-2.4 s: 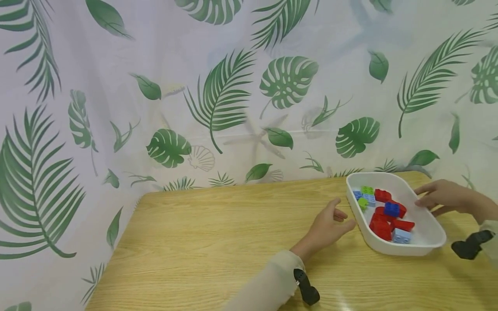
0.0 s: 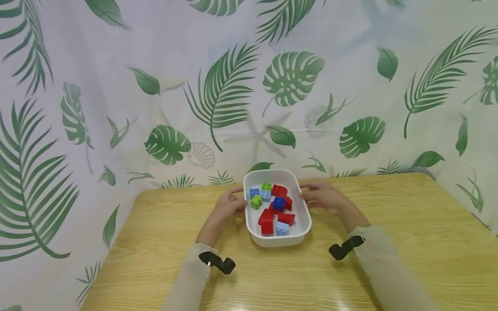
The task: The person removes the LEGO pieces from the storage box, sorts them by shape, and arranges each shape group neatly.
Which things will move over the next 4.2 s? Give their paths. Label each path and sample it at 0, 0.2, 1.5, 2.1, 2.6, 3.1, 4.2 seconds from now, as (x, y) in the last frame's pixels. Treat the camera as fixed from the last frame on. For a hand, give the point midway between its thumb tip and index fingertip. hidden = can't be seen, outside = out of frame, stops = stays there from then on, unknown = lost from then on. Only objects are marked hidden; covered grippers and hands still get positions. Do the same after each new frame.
right hand: (302, 188) (301, 188) (292, 188) (294, 179) (277, 187) (273, 199) (273, 202)

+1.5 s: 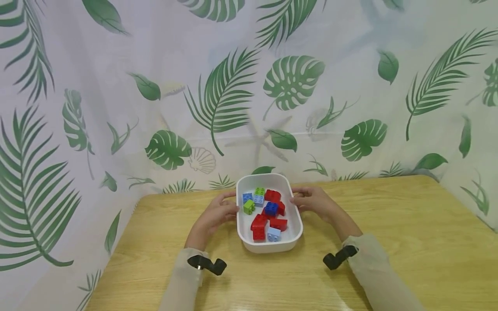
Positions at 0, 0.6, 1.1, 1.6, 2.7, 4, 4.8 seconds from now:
dark blue square LEGO brick: (271, 208) (271, 208) (271, 208) (271, 208) (272, 208) (301, 175) (316, 188)
right hand: (294, 192) (295, 182) (279, 190) (275, 203) (274, 206) (303, 174) (317, 186)

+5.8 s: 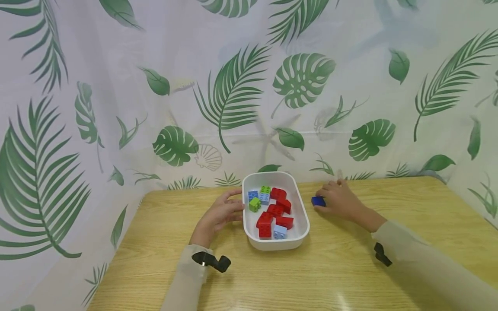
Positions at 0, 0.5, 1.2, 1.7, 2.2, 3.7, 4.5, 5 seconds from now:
right hand: (319, 199) (317, 199) (302, 186) (276, 193) (273, 197) (272, 198) (272, 195) (275, 188)

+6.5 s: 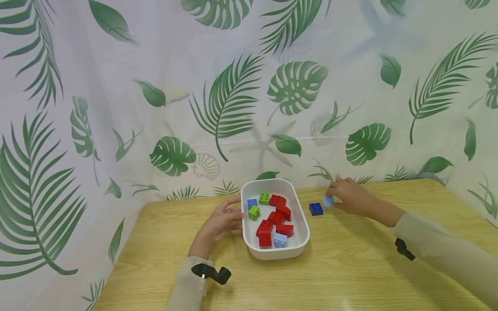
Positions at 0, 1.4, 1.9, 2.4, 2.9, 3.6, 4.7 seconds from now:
light blue square LEGO brick: (280, 240) (280, 240) (280, 240) (280, 240) (280, 240) (279, 239) (282, 217)
right hand: (331, 199) (327, 199) (304, 197) (287, 219) (284, 231) (282, 231) (288, 211)

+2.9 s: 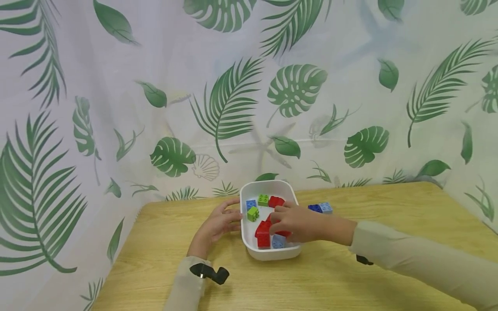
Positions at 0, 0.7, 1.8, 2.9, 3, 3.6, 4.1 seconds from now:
light blue square LEGO brick: (279, 241) (278, 240) (281, 218) (335, 197) (337, 199) (341, 206) (339, 206)
right hand: (282, 232) (281, 233) (287, 213) (337, 193) (340, 196) (342, 201) (342, 202)

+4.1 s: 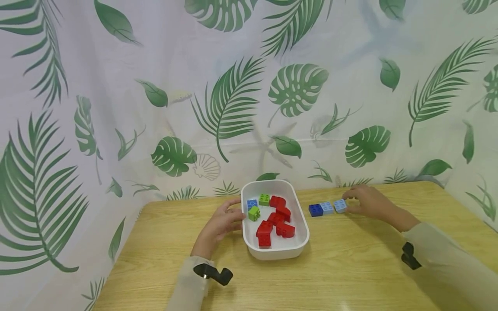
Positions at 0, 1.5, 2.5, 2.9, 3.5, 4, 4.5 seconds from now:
right hand: (343, 201) (340, 203) (322, 191) (293, 190) (276, 197) (272, 198) (269, 198)

